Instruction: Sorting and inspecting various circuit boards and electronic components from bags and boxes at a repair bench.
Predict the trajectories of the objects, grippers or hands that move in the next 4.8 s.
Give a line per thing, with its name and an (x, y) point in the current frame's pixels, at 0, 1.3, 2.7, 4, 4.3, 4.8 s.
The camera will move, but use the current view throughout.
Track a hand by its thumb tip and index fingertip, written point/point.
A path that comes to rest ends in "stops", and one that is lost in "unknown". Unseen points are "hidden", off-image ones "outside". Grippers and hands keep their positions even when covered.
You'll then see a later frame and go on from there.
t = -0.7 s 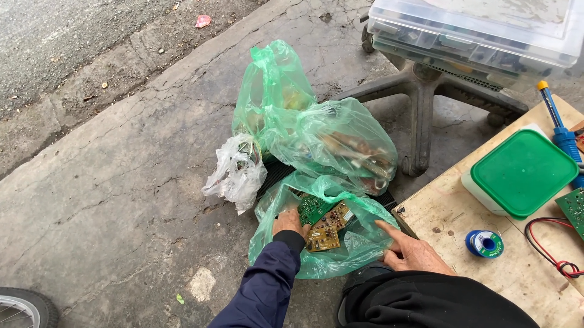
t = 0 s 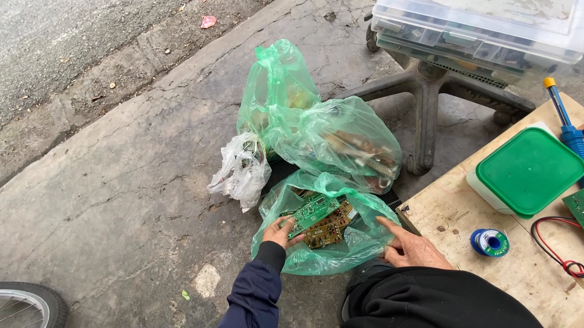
long yellow circuit board with green underside: (312, 214) (353, 231) (361, 214) (378, 212) stops
left hand: (293, 219)/(291, 218) (320, 265)/(331, 255) (307, 241)/(305, 224) (302, 231)/(300, 225) (314, 239)/(307, 230) (315, 241)/(297, 229)
right hand: (387, 248)/(376, 214) (387, 249)/(382, 219) (391, 216)/(385, 211) (404, 216)/(395, 218) (401, 214)/(401, 211) (398, 216)/(398, 213)

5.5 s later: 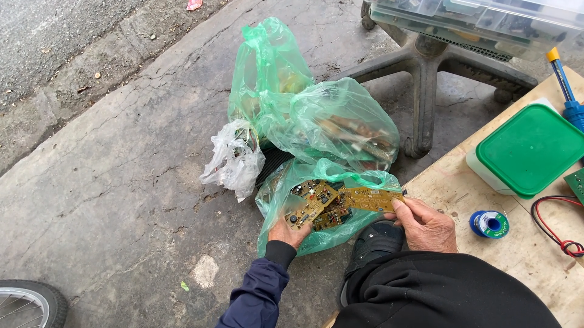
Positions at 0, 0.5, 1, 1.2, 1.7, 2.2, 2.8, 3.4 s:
long yellow circuit board with green underside: (371, 200) (371, 200) (371, 200) (371, 200) (373, 200) (390, 235) (376, 254) (375, 238)
yellow circuit board with black buzzer and red LEDs: (311, 205) (310, 206) (311, 207) (311, 207) (310, 212) (297, 240) (270, 254) (283, 260)
left hand: (317, 216)/(290, 214) (313, 224)/(283, 207) (314, 226)/(284, 204) (315, 226)/(286, 206) (306, 235)/(289, 212) (287, 267)/(268, 236) (252, 295)/(232, 247) (269, 300)/(251, 253)
right hand: (395, 200)/(396, 196) (394, 200)/(395, 197) (394, 200)/(395, 196) (394, 200)/(395, 196) (397, 201)/(391, 200) (422, 223)/(413, 225) (424, 225)/(415, 222) (429, 236)/(424, 225)

